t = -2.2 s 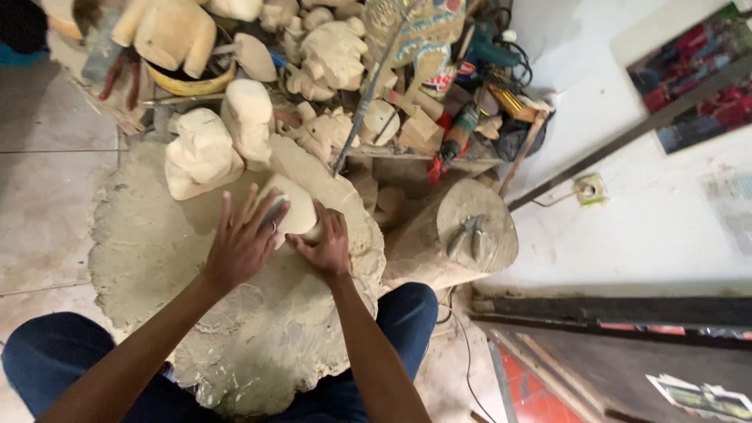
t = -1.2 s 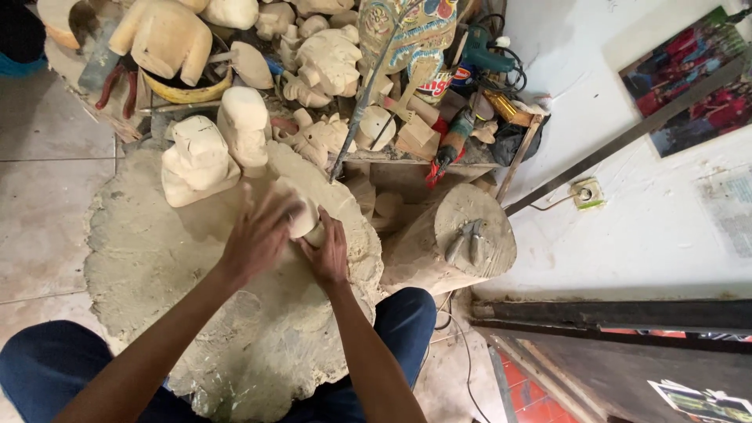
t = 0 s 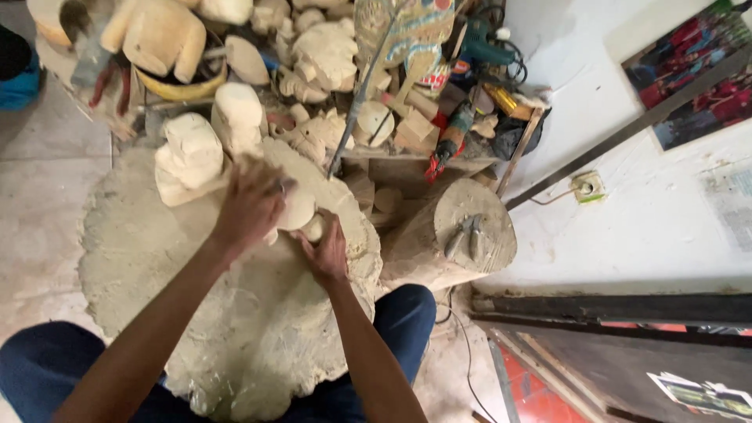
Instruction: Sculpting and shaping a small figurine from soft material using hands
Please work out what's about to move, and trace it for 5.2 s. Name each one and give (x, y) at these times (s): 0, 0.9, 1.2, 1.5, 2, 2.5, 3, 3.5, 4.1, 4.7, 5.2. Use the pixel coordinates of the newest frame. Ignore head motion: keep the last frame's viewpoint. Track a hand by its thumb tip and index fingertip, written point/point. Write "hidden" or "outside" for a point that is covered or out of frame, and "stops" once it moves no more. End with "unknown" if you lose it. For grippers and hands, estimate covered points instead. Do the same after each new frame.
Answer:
small gray piece of sandpaper: (283, 187) (281, 205) (275, 204) (291, 217) (302, 216) (297, 189) (293, 195) (281, 202) (270, 200) (287, 187) (281, 189)
left hand: (285, 197)/(290, 182) (283, 225)/(290, 207) (283, 227)/(292, 202) (294, 236)/(303, 214) (301, 235)/(303, 223) (299, 201)/(303, 197) (297, 207)/(302, 198) (279, 222)/(290, 198) (272, 217)/(282, 193) (292, 198)/(298, 187) (282, 207)/(295, 195)

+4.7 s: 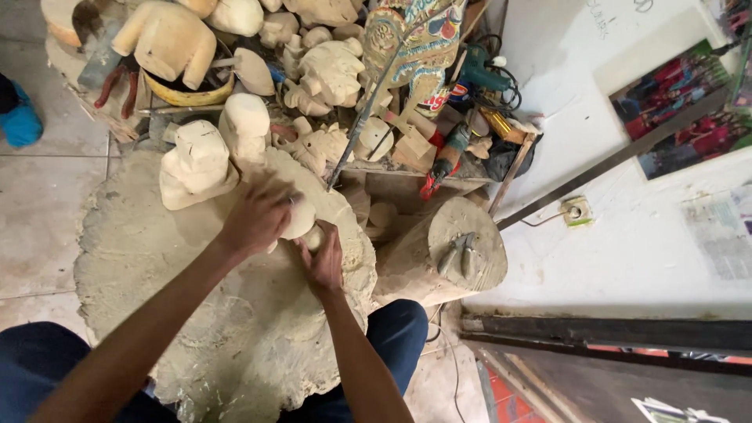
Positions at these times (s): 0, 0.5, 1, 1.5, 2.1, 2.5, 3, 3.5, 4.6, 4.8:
small gray piece of sandpaper: (290, 199) (285, 201) (281, 216) (293, 195) (287, 194) (290, 216) (291, 211) (284, 211) (292, 196) (290, 195)
left hand: (295, 210)/(301, 199) (285, 218)/(298, 207) (273, 228)/(287, 218) (293, 206)/(300, 194) (285, 206)/(288, 197) (279, 234)/(294, 223) (286, 228)/(301, 218) (278, 228)/(288, 215) (295, 203)/(298, 192) (289, 207)/(294, 200)

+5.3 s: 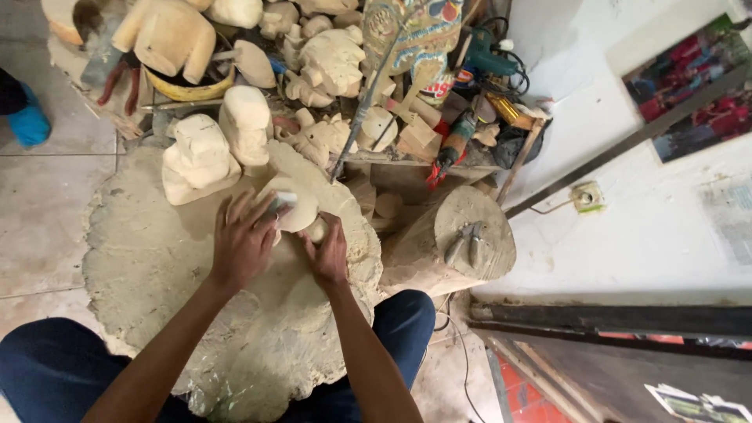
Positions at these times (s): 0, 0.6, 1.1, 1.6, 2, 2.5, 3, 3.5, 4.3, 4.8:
small gray piece of sandpaper: (282, 203) (288, 209) (283, 200) (280, 198) (294, 213) (289, 211) (287, 197) (300, 198) (278, 204) (275, 196)
left hand: (275, 223)/(275, 216) (280, 224)/(297, 211) (278, 221)/(288, 209) (271, 217)/(289, 201) (286, 232)/(297, 222) (280, 233)/(295, 219) (287, 211)/(292, 209) (300, 209)/(306, 206) (272, 221)/(285, 206) (267, 211)/(281, 195)

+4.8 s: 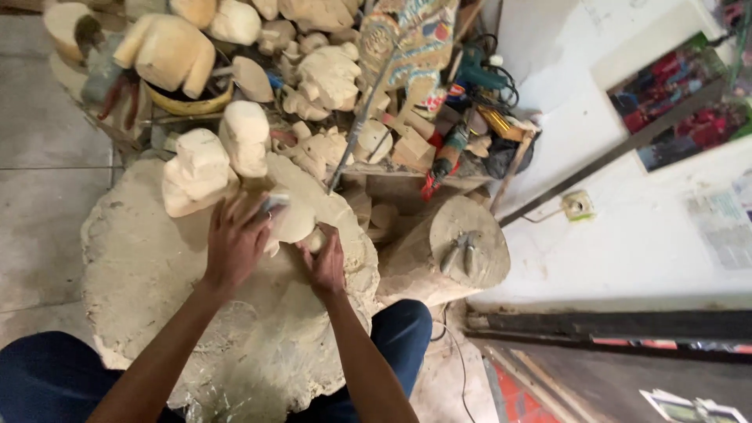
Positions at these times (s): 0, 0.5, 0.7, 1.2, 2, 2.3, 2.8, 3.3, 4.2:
pale carved wooden figurine head: (293, 222) (298, 217) (300, 227) (307, 236) (301, 235) (304, 241) (301, 234) (283, 219) (287, 219)
small gray piece of sandpaper: (274, 206) (284, 216) (280, 213) (291, 225) (291, 218) (299, 225) (310, 227) (310, 235) (297, 221)
left hand: (266, 221)/(280, 205) (286, 228)/(283, 230) (272, 224)/(281, 210) (287, 241)/(295, 223) (284, 230)/(296, 210) (293, 239)/(301, 229) (304, 245)/(316, 232) (298, 252)/(306, 245) (285, 240)/(300, 225)
right hand: (297, 244)/(318, 225) (300, 235)/(338, 215) (302, 224)/(335, 202) (304, 229)/(326, 211) (325, 234)/(332, 219) (323, 257)/(328, 215) (314, 257)/(323, 228) (302, 249)/(311, 226) (297, 250)/(314, 223)

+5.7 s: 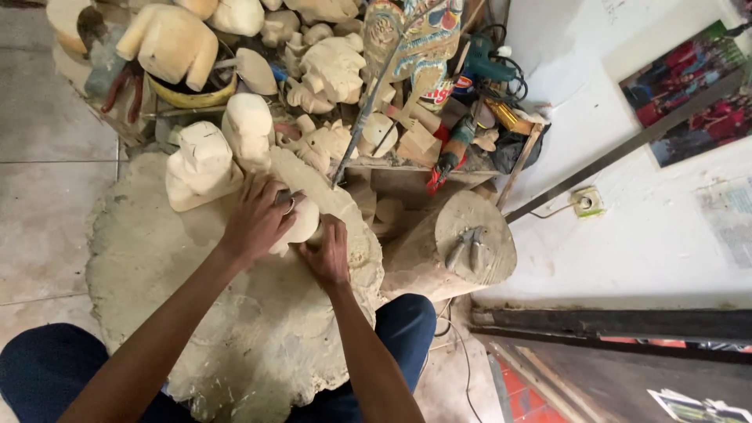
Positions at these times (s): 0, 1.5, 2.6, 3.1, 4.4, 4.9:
small gray piece of sandpaper: (290, 199) (291, 189) (299, 198) (293, 196) (300, 212) (303, 195)
left hand: (295, 212)/(296, 200) (295, 200)/(295, 192) (301, 212)/(307, 203) (295, 211)/(306, 198) (295, 229)/(309, 209) (303, 205)/(311, 199)

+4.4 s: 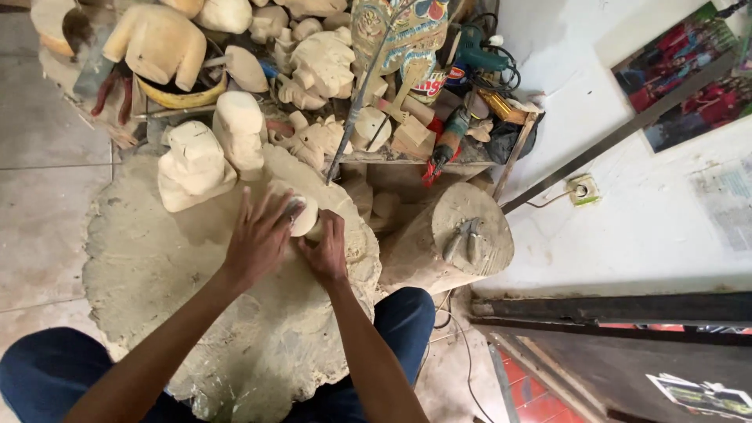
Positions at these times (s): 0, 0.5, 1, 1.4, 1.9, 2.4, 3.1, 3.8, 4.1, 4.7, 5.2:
small gray piece of sandpaper: (294, 209) (297, 191) (284, 182) (279, 193) (267, 197) (271, 204) (294, 220) (299, 203) (287, 191) (286, 200) (279, 207)
left hand: (290, 226)/(303, 205) (297, 202)/(305, 196) (282, 193)/(290, 185) (275, 204)/(285, 199) (269, 209)/(271, 197) (270, 221)/(277, 203) (283, 237)/(289, 224) (296, 214)/(309, 204) (293, 201)/(298, 195) (281, 212)/(295, 195) (273, 227)/(289, 205)

